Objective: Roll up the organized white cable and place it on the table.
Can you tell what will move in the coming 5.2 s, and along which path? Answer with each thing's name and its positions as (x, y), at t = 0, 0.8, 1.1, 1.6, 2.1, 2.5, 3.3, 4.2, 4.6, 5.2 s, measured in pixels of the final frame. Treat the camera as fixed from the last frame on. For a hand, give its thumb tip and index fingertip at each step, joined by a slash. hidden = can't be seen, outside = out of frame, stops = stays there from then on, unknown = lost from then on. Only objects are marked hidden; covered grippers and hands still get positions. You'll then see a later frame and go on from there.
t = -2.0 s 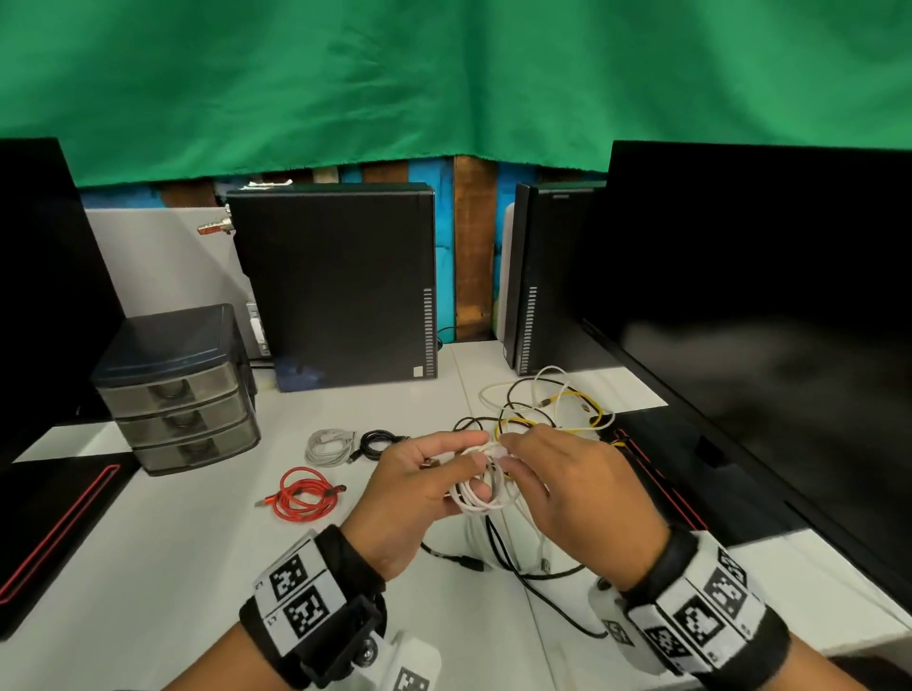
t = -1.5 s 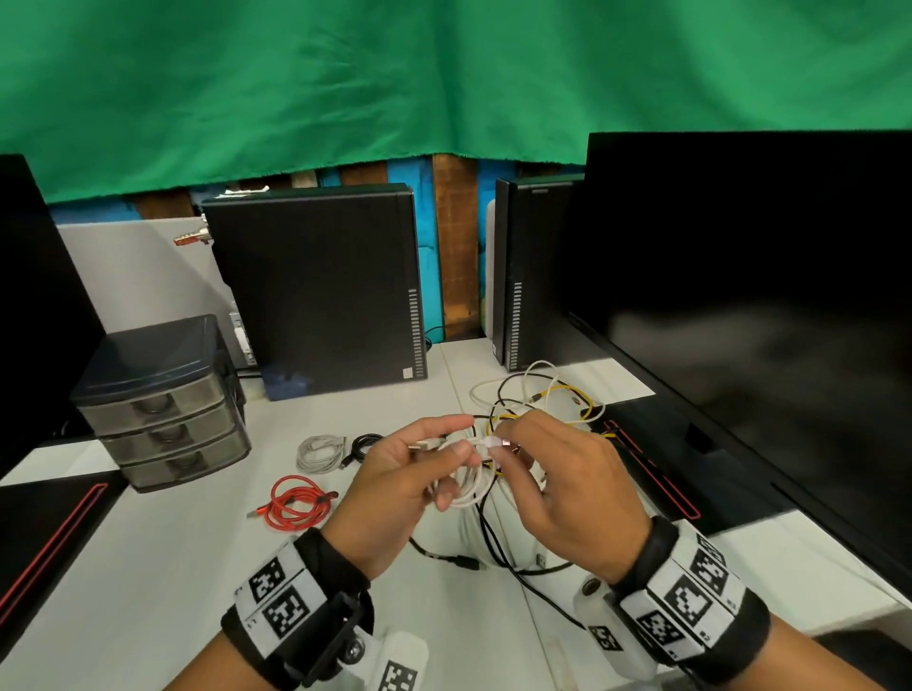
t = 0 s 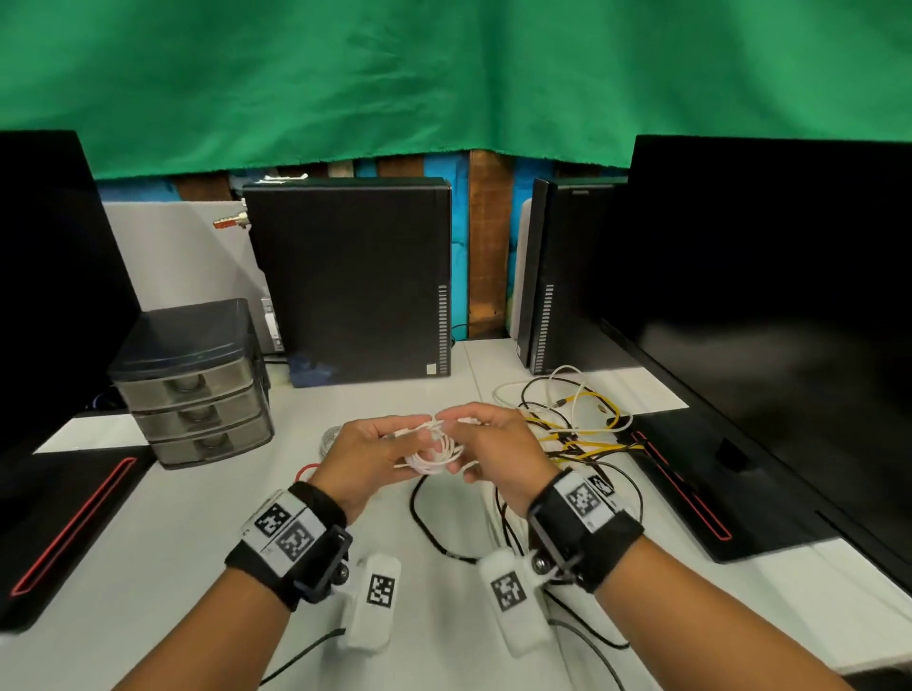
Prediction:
thin white cable: (433, 447) (402, 480) (404, 483) (429, 474) (497, 492) (502, 492) (511, 463) (512, 468) (512, 479) (516, 486)
left hand: (428, 436)/(435, 424) (399, 460)/(398, 449) (405, 480)/(386, 475) (432, 449)/(445, 441) (501, 469)/(516, 457) (506, 475)/(507, 459) (504, 444)/(518, 424) (502, 451)/(510, 422) (503, 451)/(518, 419) (512, 488)/(535, 475)
right hand: (445, 425)/(435, 424) (415, 459)/(418, 452) (402, 488)/(403, 467) (442, 469)/(445, 461) (529, 448)/(500, 458) (528, 452)/(518, 458) (503, 451)/(545, 453) (517, 457)/(515, 413) (514, 461)/(513, 430) (524, 454)/(529, 454)

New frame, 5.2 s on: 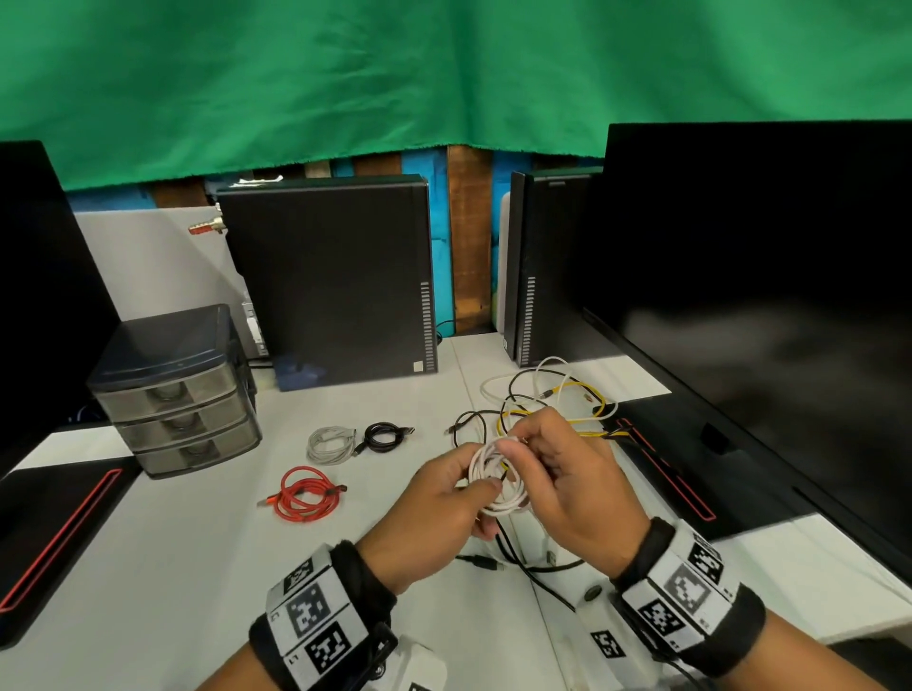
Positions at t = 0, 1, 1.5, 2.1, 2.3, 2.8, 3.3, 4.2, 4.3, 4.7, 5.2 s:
thin white cable: (497, 477) (494, 467) (502, 459) (435, 501) (419, 467) (399, 457) (390, 473) (379, 473) stops
thick white cable: (542, 540) (542, 540) (542, 540) (542, 540) (542, 540) (542, 540) (542, 540) (489, 491) (504, 496) (542, 487) (564, 477)
left hand: (495, 480)/(517, 465) (481, 461)/(506, 451) (447, 436)/(465, 424) (460, 430)/(463, 457) (411, 404)/(435, 440) (392, 439)/(407, 443) (382, 463)/(379, 455) (462, 579)/(457, 571) (457, 565)/(446, 569) (520, 511)/(504, 521) (556, 445)/(563, 463)
right hand: (503, 445)/(509, 444) (500, 442)/(514, 444) (507, 438)/(522, 442) (439, 473)/(456, 475) (415, 439)/(432, 444) (407, 431)/(421, 434) (403, 458)/(404, 457) (503, 467)/(516, 486) (531, 474)/(541, 493) (561, 459)/(570, 482) (549, 427)/(536, 438)

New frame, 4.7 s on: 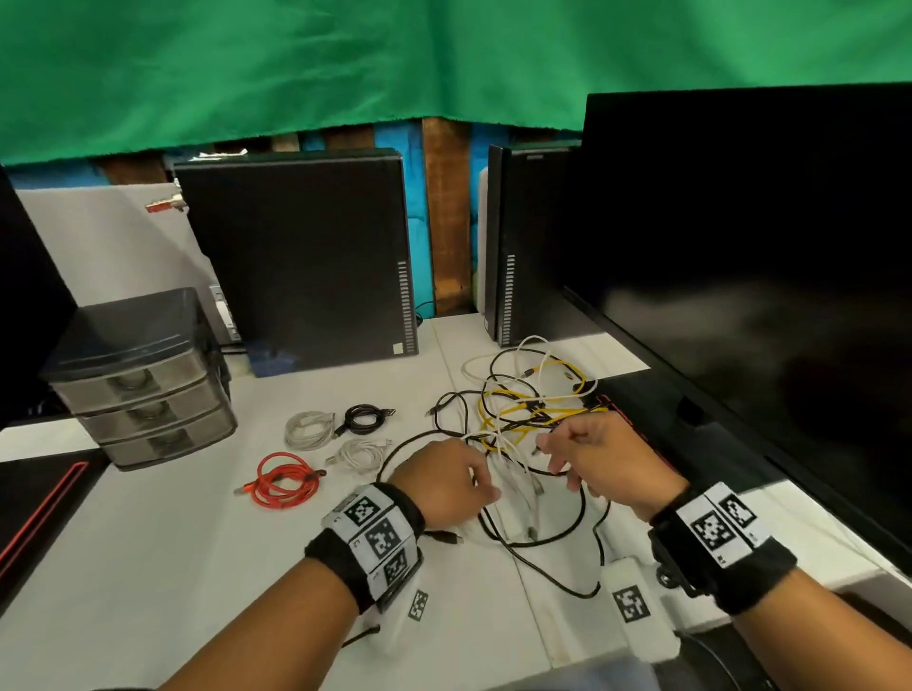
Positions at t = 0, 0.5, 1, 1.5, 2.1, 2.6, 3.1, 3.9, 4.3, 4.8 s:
thick white cable: (519, 463) (534, 454) (425, 229) (417, 239) (263, 200) (509, 107) (389, 344) (450, 429) (438, 486) (394, 454)
left hand: (501, 488)/(485, 499) (535, 421)/(542, 439) (210, 170)/(210, 176) (365, 260)/(383, 272) outside (350, 223)/(372, 239) (415, 327)/(449, 345) (438, 358)/(463, 413) (412, 364)/(439, 388) (400, 346)/(433, 346)
right hand: (541, 436)/(550, 458) (527, 404)/(515, 415) (577, 307)/(576, 320) (455, 303)/(475, 244) (473, 341)/(476, 392) outside (449, 336)/(421, 337) (484, 421)/(459, 440) (452, 472)/(445, 491) (430, 492)/(414, 507)

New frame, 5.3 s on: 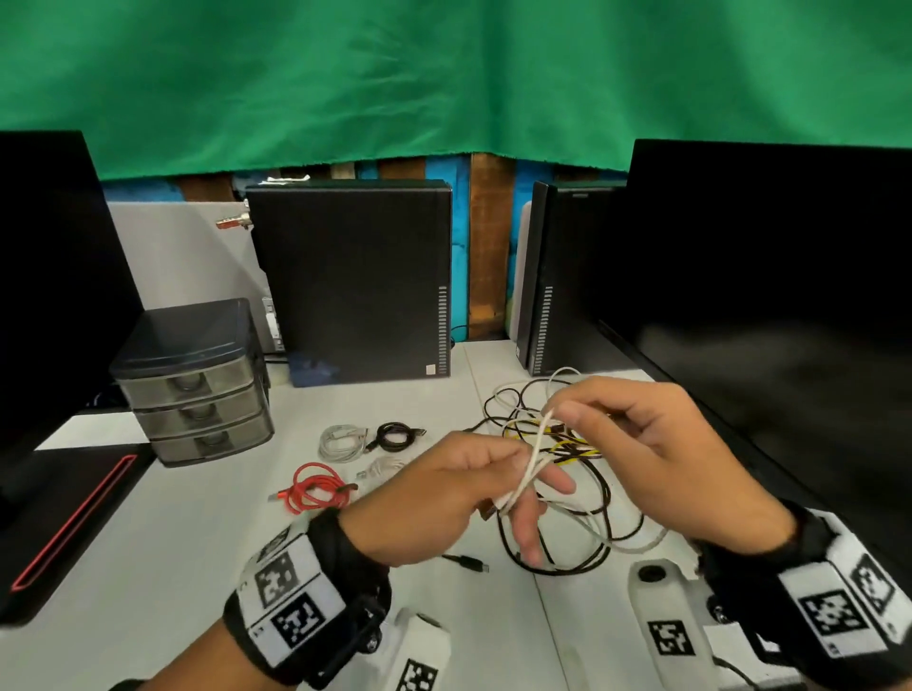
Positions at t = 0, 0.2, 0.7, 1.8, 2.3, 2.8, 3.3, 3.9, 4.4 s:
thick white cable: (533, 467) (471, 382) (490, 454) (423, 403) (506, 438) (480, 382) (472, 433) (546, 414) (523, 442)
left hand: (525, 451)/(566, 488) (468, 363)/(527, 369) (482, 426)/(499, 476) (412, 344)/(462, 377) (500, 399)/(535, 470) (481, 386)/(517, 417) (458, 382)/(486, 447) (520, 462)/(526, 435) (506, 442)/(518, 481)
right hand: (565, 406)/(539, 419) (544, 416)/(517, 416) (529, 442)/(520, 468) (458, 533)/(448, 557) (555, 402)/(537, 412) (486, 489)/(441, 509) (497, 449)/(503, 421) (562, 394)/(545, 406) (536, 420)/(522, 425)

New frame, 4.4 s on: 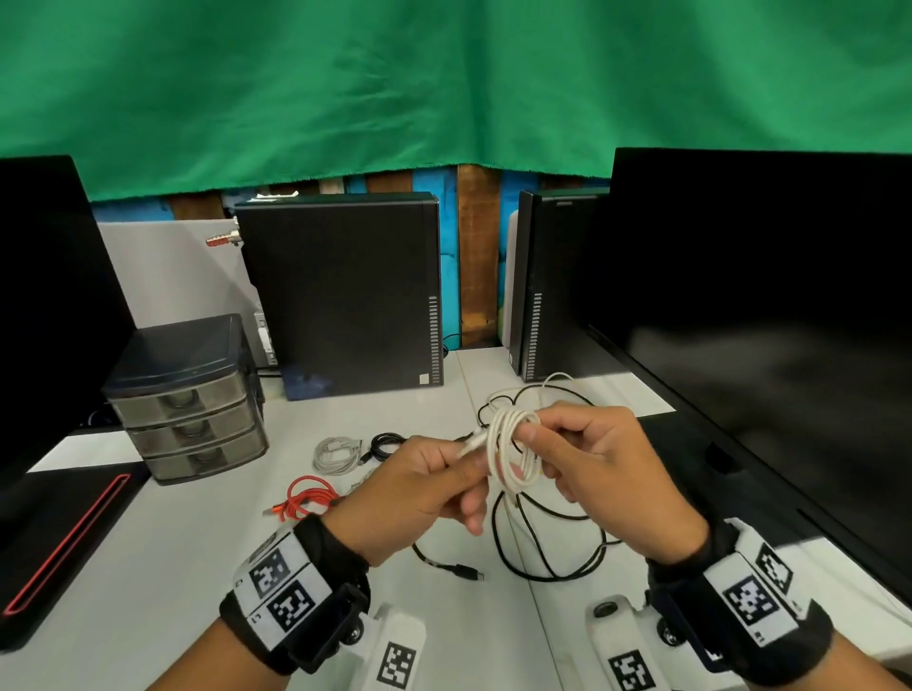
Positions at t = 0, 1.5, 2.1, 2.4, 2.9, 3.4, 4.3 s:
thick white cable: (512, 449) (496, 457) (488, 503) (516, 424) (494, 455) (481, 480) (477, 500)
left hand: (494, 449)/(508, 488) (486, 454)/(503, 443) (498, 477)/(493, 492) (457, 444)/(490, 457) (469, 463)/(497, 457) (471, 447)/(485, 488) (468, 444)/(490, 473)
right hand: (523, 426)/(509, 432) (514, 444)/(516, 473) (486, 481)/(508, 508) (534, 416)/(527, 441) (508, 449)/(501, 471) (487, 473)/(496, 498) (500, 463)/(502, 461)

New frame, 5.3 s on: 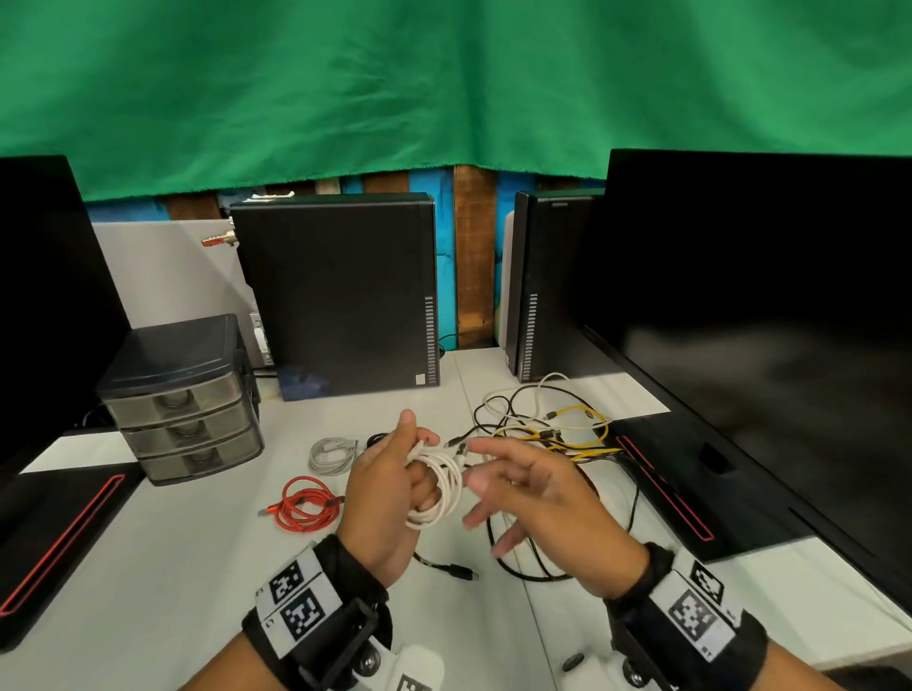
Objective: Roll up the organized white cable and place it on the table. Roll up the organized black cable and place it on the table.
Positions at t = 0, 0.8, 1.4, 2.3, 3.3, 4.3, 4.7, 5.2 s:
thick white cable: (436, 484) (421, 495) (402, 468) (349, 551) hidden (338, 554) stops
long black cable: (504, 556) (504, 556) (504, 556) (504, 556) (437, 481) (401, 339) (367, 337) (360, 471)
left hand: (410, 409)/(440, 445) (413, 406)/(428, 458) (409, 405)/(412, 443) (295, 370)/(307, 383) (465, 492)/(460, 536) (281, 66)/(332, 101) (346, 147)/(368, 204) (430, 428)/(445, 463)
right hand: (469, 478)/(464, 448) (511, 433)/(508, 444) (404, 477)/(413, 436) (354, 535)/(345, 518) (472, 524)/(469, 533) (457, 397)/(473, 355) (401, 259)/(381, 274) (447, 471)/(436, 495)

